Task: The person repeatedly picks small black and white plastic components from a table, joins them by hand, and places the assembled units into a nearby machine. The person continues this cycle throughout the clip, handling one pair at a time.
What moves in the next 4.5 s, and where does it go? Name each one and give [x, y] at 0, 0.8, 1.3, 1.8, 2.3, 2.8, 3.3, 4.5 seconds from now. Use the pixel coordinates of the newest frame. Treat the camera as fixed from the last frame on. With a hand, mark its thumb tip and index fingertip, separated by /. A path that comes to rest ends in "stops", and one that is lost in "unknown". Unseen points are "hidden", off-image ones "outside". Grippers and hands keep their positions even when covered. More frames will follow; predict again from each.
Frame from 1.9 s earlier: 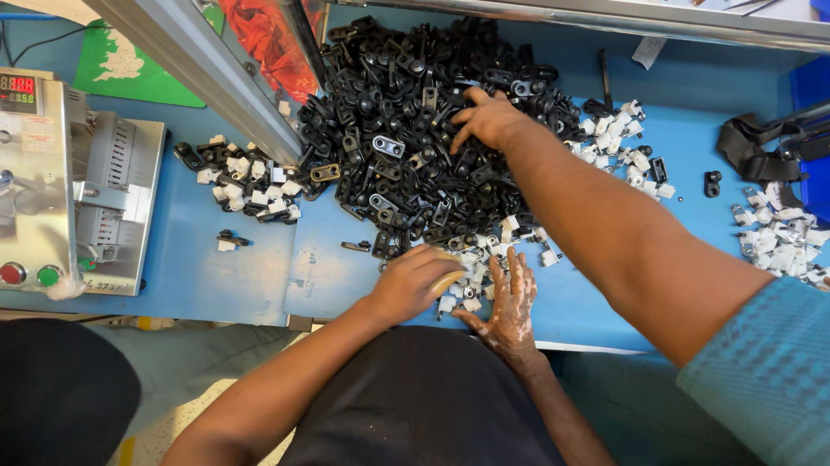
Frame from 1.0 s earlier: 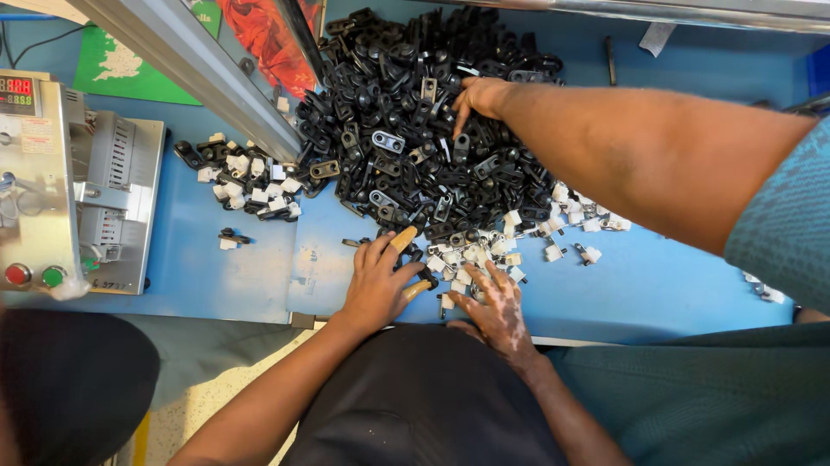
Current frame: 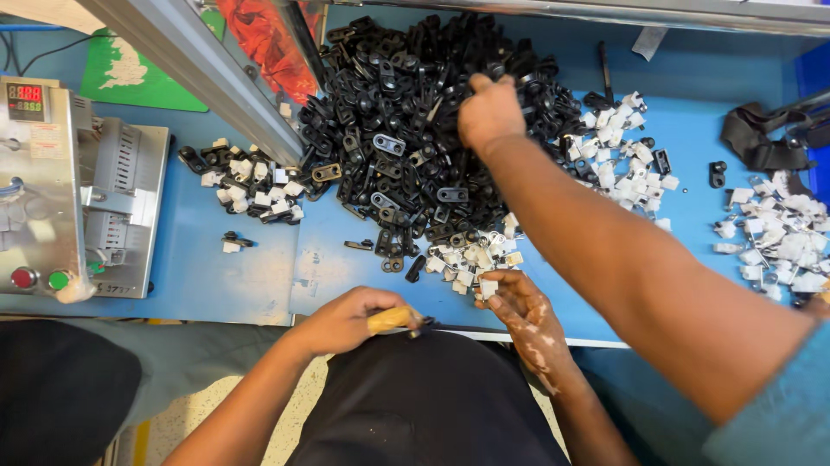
black plastic latch piece: [421, 324] [438, 268] [454, 274] [451, 281] [465, 261] [469, 273] [483, 309] [476, 304]
white plastic block with metal tab: [488, 287] [478, 282] [474, 273] [467, 275] [481, 260] [486, 269] [499, 315] [481, 332]
left hand: [405, 327]/[417, 328] [421, 253]/[434, 251] [437, 264]/[455, 254] [449, 258]/[461, 270] [458, 270]/[469, 242] [453, 268]/[457, 248] [465, 315]/[465, 290] [450, 306]/[463, 286]
right hand: [491, 300]/[486, 281] [479, 287]/[475, 271] [475, 285]/[479, 265] [477, 283]/[473, 269] [477, 282]/[487, 251] [477, 284]/[497, 261] [480, 325]/[517, 294] [462, 342]/[485, 315]

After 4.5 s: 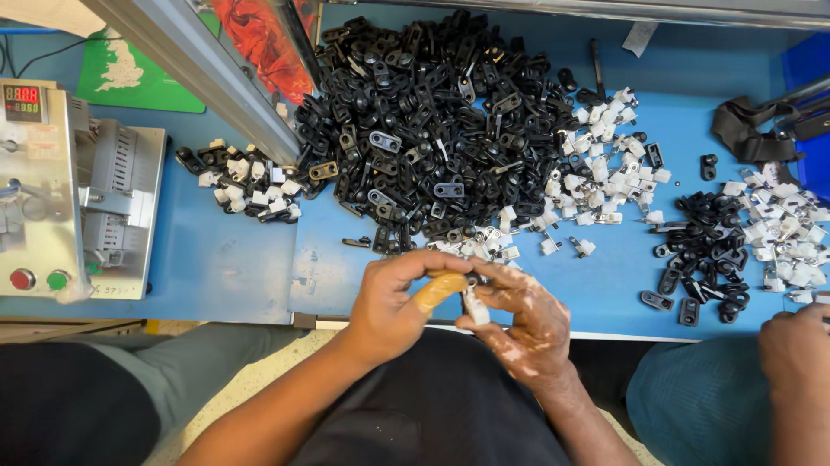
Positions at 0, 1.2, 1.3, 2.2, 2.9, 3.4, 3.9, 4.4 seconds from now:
black plastic latch piece: [471, 281] [315, 225] hidden hidden hidden hidden hidden hidden
white plastic block with metal tab: [476, 308] [323, 233] [265, 206] hidden hidden hidden hidden hidden
black plastic latch piece: hidden [399, 264] [399, 264] [418, 251] [435, 242] [429, 243] [449, 245] [451, 236]
white plastic block with metal tab: hidden hidden hidden [433, 241] [445, 237] [445, 243] [468, 254] [474, 244]
left hand: [445, 283]/[458, 264] [312, 237]/[309, 221] [252, 209]/[250, 201] [404, 242]/[421, 232] [426, 256]/[426, 237] [429, 241]/[429, 223] [427, 254]/[432, 232] [428, 241]/[434, 225]
right hand: [458, 320]/[479, 291] [434, 282]/[449, 257] [439, 279]/[451, 256] [435, 254]/[435, 231] [445, 250]/[448, 230] [440, 256]/[456, 231] [448, 263]/[463, 238] [449, 245]/[466, 235]

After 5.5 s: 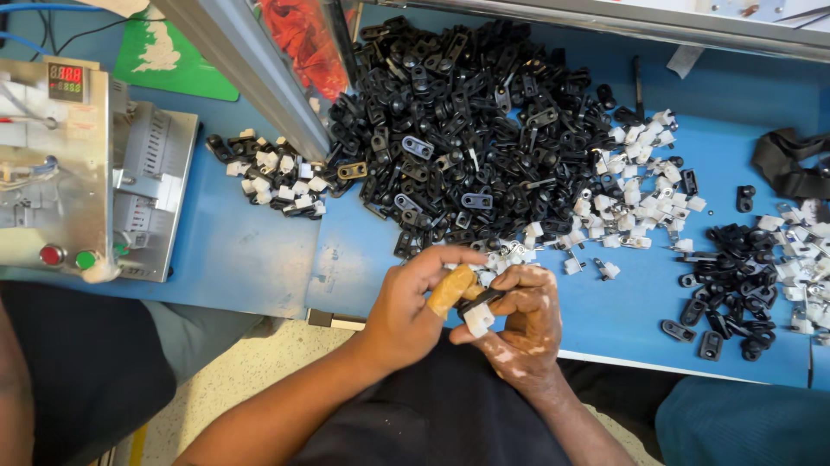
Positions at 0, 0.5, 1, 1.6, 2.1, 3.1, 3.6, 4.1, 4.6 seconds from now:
black plastic latch piece: [480, 300] [355, 226] hidden hidden hidden hidden hidden hidden hidden
white plastic block with metal tab: [479, 320] [368, 233] hidden hidden hidden hidden hidden hidden hidden
black plastic latch piece: hidden [433, 275] [433, 275] [436, 260] [438, 260] [466, 277] [460, 280] [474, 282] [475, 288]
white plastic block with metal tab: hidden hidden hidden [508, 246] [502, 253] [487, 270] [484, 281] [488, 281] [491, 284]
left hand: [464, 289]/[478, 265] [356, 231]/[360, 210] [423, 268]/[419, 249] [429, 256]/[439, 241] [433, 255]/[443, 241] [451, 268]/[466, 258] [451, 266]/[463, 286] [468, 299]/[473, 271] [478, 290]/[478, 265]
right hand: [453, 334]/[497, 306] [495, 270]/[527, 242] [467, 287]/[469, 267] [499, 255]/[513, 241] [496, 266]/[501, 252] [480, 284]/[479, 263] [493, 288]/[488, 272] [490, 293]/[495, 269] [482, 299]/[499, 272]

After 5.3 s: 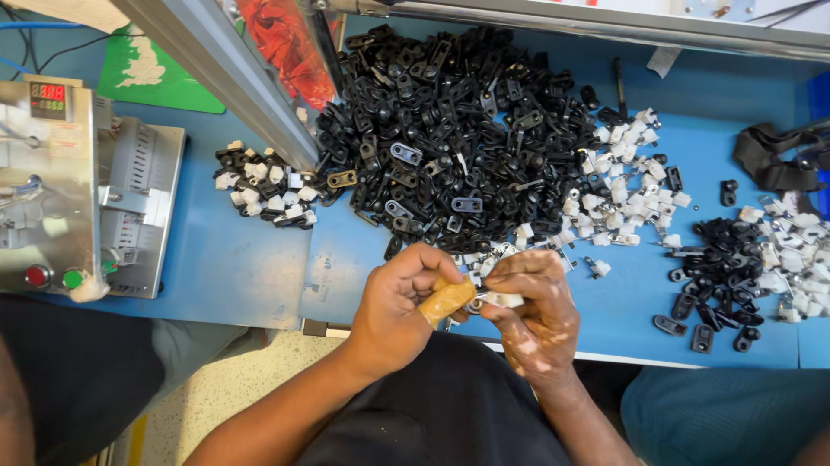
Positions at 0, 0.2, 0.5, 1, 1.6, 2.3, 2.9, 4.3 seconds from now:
black plastic latch piece: [480, 291] [489, 300] [462, 297] [440, 294] [491, 323] hidden hidden hidden
white plastic block with metal tab: [503, 299] [512, 320] [493, 315] [445, 317] [475, 350] hidden hidden hidden
black plastic latch piece: hidden hidden hidden hidden hidden [426, 287] [434, 305] [475, 302]
white plastic block with metal tab: hidden hidden hidden hidden hidden [458, 329] [491, 316] [492, 296]
left hand: [461, 296]/[458, 274] [465, 309]/[458, 279] [449, 310]/[443, 283] [438, 292]/[429, 265] [466, 322]/[474, 299] [283, 238]/[278, 228] [426, 315]/[423, 302] [463, 315]/[479, 280]
right hand: [480, 308]/[495, 285] [478, 312]/[491, 303] [462, 317]/[478, 303] [437, 326]/[454, 301] [448, 362]/[492, 337] [458, 348]/[461, 319] [494, 334]/[496, 310] [491, 308]/[500, 280]

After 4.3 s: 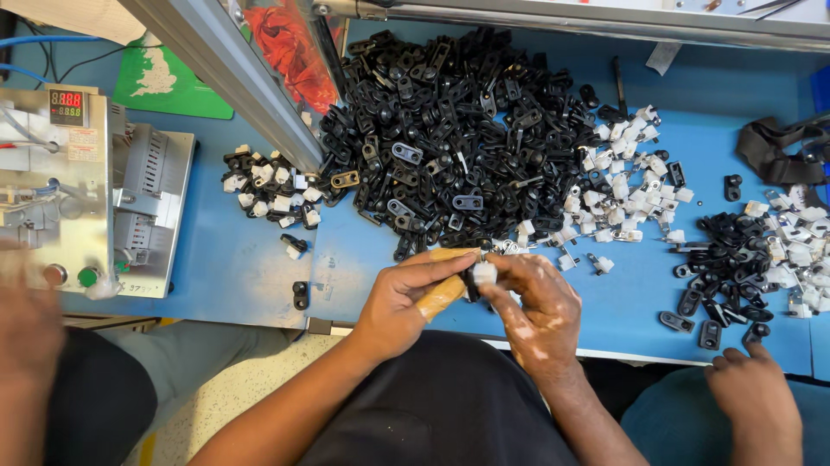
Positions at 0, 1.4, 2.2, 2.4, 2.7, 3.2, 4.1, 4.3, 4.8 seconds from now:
black plastic latch piece: [469, 283] [489, 294] [470, 280] [462, 277] [466, 284] [477, 286] hidden hidden hidden
white plastic block with metal tab: [484, 273] [502, 300] [482, 302] [480, 303] [467, 311] [470, 312] hidden hidden hidden
black plastic latch piece: [301, 295] [301, 295] [301, 295] [301, 295] [301, 295] [301, 295] [330, 271] [323, 269] [347, 245]
left hand: [455, 292]/[470, 258] [471, 302]/[471, 260] [446, 296]/[452, 272] [460, 297]/[455, 262] [437, 304]/[453, 272] [452, 301]/[451, 270] [278, 300]/[288, 278] [296, 300]/[299, 289] [388, 256]/[376, 243]
right hand: [483, 286]/[491, 258] [476, 316]/[509, 289] [472, 300]/[480, 284] [469, 317]/[475, 284] [449, 324]/[478, 296] [446, 332]/[480, 296] [456, 293]/[462, 267] [447, 296]/[444, 275] [430, 289]/[433, 272]

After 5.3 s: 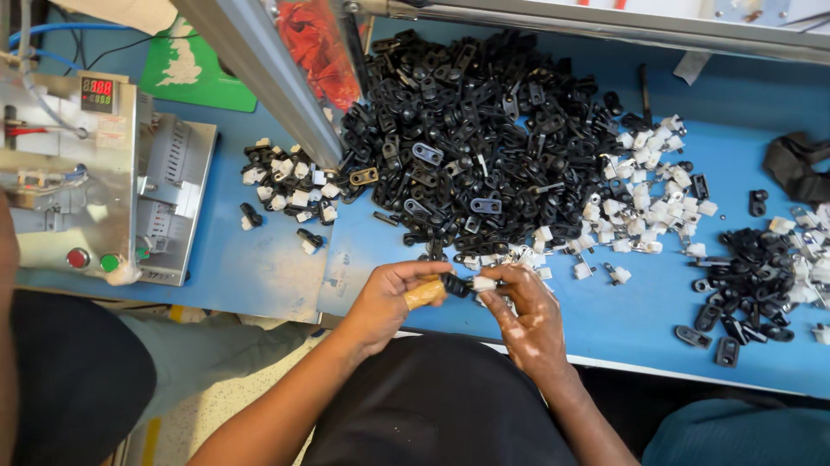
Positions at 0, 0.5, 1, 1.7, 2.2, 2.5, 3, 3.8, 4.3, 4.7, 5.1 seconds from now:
black plastic latch piece: [455, 285] [473, 302] [485, 287] [493, 286] [498, 299] [491, 297] [500, 298] [454, 287] hidden hidden hidden
white plastic block with metal tab: [484, 283] [485, 298] [499, 290] [508, 293] [524, 314] [521, 306] [490, 325] [465, 289] hidden hidden hidden
left hand: [438, 289]/[446, 270] [468, 293]/[480, 283] [476, 304]/[486, 272] [483, 297]/[479, 267] [472, 311]/[482, 286] [478, 299]/[476, 279] [481, 310]/[480, 273] [445, 280]/[454, 267] [428, 266]/[413, 249] [421, 281]/[422, 260] [421, 284]/[430, 262]
right hand: [484, 296]/[488, 276] [496, 303]/[494, 291] [495, 308]/[505, 276] [498, 307]/[510, 284] [499, 320]/[512, 306] [493, 304]/[505, 292] [468, 335]/[504, 311] [461, 322]/[479, 285] [475, 281]/[489, 272] [469, 285]/[466, 269] [470, 285]/[457, 269]

